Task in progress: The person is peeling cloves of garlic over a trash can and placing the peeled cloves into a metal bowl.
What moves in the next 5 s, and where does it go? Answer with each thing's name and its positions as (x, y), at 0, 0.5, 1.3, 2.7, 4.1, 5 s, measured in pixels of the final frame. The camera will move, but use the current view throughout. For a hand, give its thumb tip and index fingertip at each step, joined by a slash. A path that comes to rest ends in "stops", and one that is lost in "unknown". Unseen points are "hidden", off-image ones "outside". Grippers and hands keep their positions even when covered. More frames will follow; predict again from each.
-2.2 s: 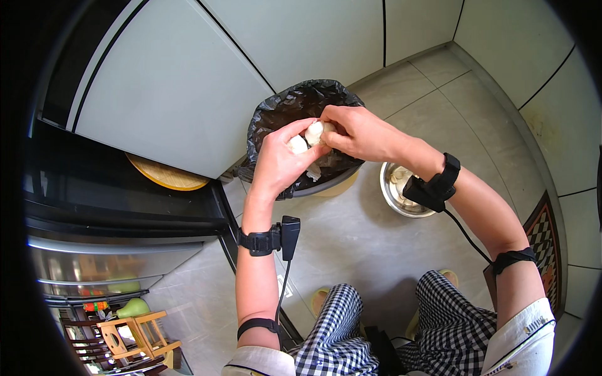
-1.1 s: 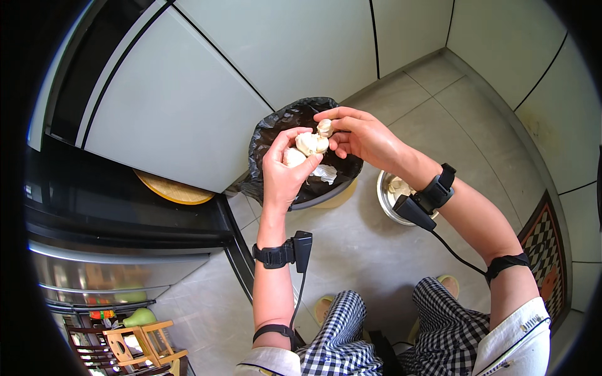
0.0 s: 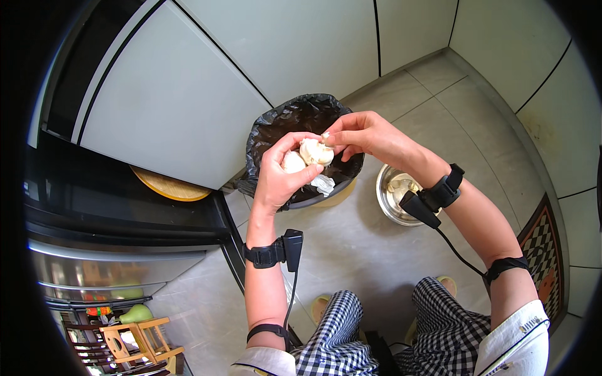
partly split garlic bulb: (316, 152) (317, 147) (314, 145) (302, 134) (313, 140) (320, 140)
left hand: (323, 164)/(319, 136) (322, 156)/(317, 134) (314, 149)/(316, 135) (303, 137)/(303, 128) (323, 150)/(314, 126) (331, 150)/(323, 126)
right hand: (331, 133)/(327, 139) (339, 130)/(330, 136) (334, 141)/(334, 142) (324, 147)/(315, 137) (319, 140)/(327, 139) (336, 110)/(337, 127)

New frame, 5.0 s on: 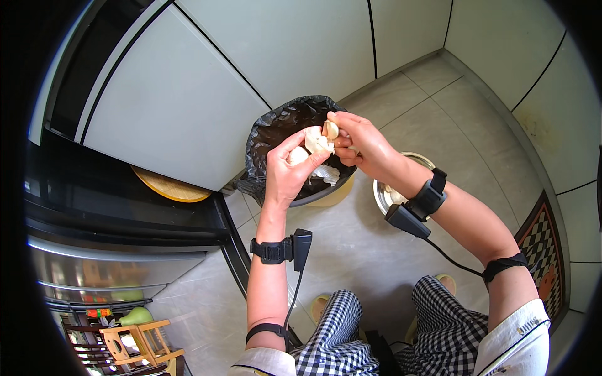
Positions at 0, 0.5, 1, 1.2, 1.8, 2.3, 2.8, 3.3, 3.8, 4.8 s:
partly split garlic bulb: (317, 140) (311, 143) (310, 145) (311, 144) (315, 146) (313, 148) (315, 149) (317, 153) (312, 150) (313, 148)
left hand: (328, 149)/(320, 126) (318, 139)/(312, 130) (327, 145)/(319, 135) (325, 144)/(318, 134) (332, 148)/(324, 137) (328, 150)/(321, 138) (332, 152)/(325, 139) (336, 161)/(326, 143) (329, 154)/(322, 140) (318, 142)/(317, 134)
right hand: (333, 111)/(333, 127) (327, 120)/(329, 130) (326, 134)/(324, 144) (328, 133)/(321, 142) (333, 136)/(335, 144) (333, 136)/(332, 147) (330, 146)/(334, 148) (331, 157)/(335, 154) (323, 142)/(330, 152) (330, 130)/(326, 144)

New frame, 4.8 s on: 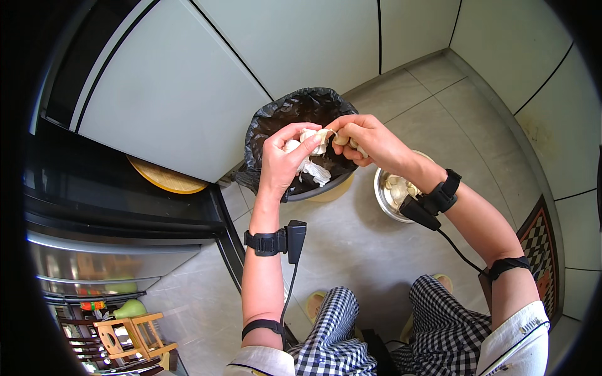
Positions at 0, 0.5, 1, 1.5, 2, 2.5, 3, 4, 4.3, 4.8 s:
partly split garlic bulb: (316, 140) (319, 135) (313, 133) (313, 133) (312, 127) (314, 127) (319, 124) (306, 128) (309, 132) (311, 127)
left hand: (321, 134)/(320, 127) (333, 135)/(331, 123) (305, 122)/(313, 125) (313, 121)/(314, 126) (307, 118)/(309, 119) (306, 117)/(310, 116) (312, 115)/(315, 113) (298, 122)/(300, 116) (307, 129)/(304, 118) (316, 131)/(309, 114)
right hand: (335, 123)/(330, 137) (333, 117)/(333, 129) (333, 129)/(333, 129) (333, 138)/(334, 132) (326, 132)/(330, 120) (326, 127)/(329, 127) (342, 115)/(329, 118) (397, 166)/(390, 172) (409, 190)/(404, 188) (315, 124)/(317, 122)

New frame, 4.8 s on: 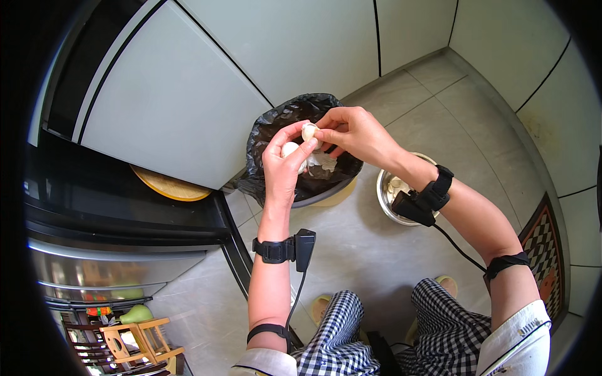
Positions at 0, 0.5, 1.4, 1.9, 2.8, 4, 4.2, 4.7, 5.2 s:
partly split garlic bulb: (311, 133) (313, 136) (304, 135) (308, 137) (312, 143) (317, 142) (319, 140) (325, 146) (311, 142)
whole white garlic bulb: (292, 152) (304, 162) (294, 161) (292, 153) (299, 168) (301, 155) (298, 156) (303, 160) (288, 156)
left hand: (317, 137)/(309, 120) (314, 131)/(314, 121) (304, 132)/(308, 133) (311, 134)/(311, 136) (306, 135)/(316, 129) (329, 152)/(317, 133) (328, 151)/(315, 132) (327, 159)/(322, 133) (313, 154)/(307, 128)
right hand: (315, 130)/(317, 128) (321, 127)/(319, 131) (312, 141)/(310, 127) (318, 139)/(313, 136) (333, 110)/(327, 114) (324, 134)/(327, 139) (327, 135)/(326, 135) (331, 128)/(334, 137) (325, 131)/(319, 130)

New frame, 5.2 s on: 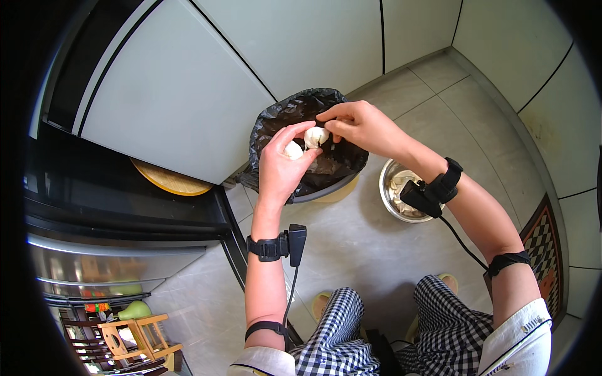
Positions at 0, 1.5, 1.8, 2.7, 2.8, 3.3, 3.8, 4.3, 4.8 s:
partly split garlic bulb: (316, 136) (315, 133) (319, 134) (330, 141) (329, 141) (324, 135) (312, 133) (318, 137) (321, 136)
whole white garlic bulb: (293, 150) (295, 148) (301, 148) (307, 153) (307, 152) (302, 150) (291, 149) (296, 147) (301, 148)
left hand: (317, 149)/(312, 122) (324, 145)/(316, 118) (324, 145)/(322, 114) (337, 152)/(332, 124) (336, 153)/(330, 126) (330, 144)/(322, 119) (320, 142)/(311, 116) (321, 143)/(314, 128) (326, 144)/(320, 124)
right hand: (330, 125)/(324, 125) (343, 113)/(337, 118) (329, 127)/(330, 132) (338, 123)/(338, 134) (336, 124)/(335, 134) (325, 131)/(327, 130) (339, 109)/(335, 117) (323, 135)/(323, 133) (332, 115)/(331, 118)

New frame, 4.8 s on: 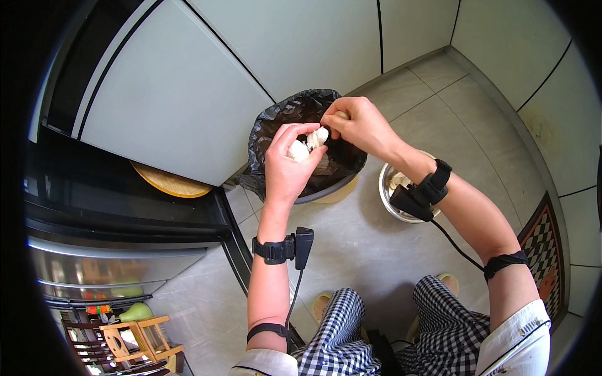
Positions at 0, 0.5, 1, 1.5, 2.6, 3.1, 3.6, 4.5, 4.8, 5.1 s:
partly split garlic bulb: (318, 137) (318, 136) (313, 136) (310, 131) (295, 128) (303, 138) (364, 226) (372, 214) (382, 214) (383, 210)
whole white garlic bulb: (298, 150) (303, 151) (293, 149) (291, 153) (292, 153) (292, 172) (342, 238) (357, 225) (363, 223) (360, 221)
left hand: (323, 146)/(317, 126) (320, 143)/(317, 124) (321, 143)/(314, 124) (310, 133)/(310, 125) (284, 118)/(304, 113) (299, 134)/(309, 134) (369, 237)/(366, 221) (376, 215)/(375, 204) stops
right hand: (329, 117)/(328, 120) (316, 135)/(325, 132) (343, 120)/(328, 121) (324, 134)/(326, 124) (329, 124)/(321, 125) (304, 142)/(314, 138) (373, 232)/(376, 231) (421, 191)/(413, 185) (387, 213)/(383, 204) (388, 208)/(384, 202)

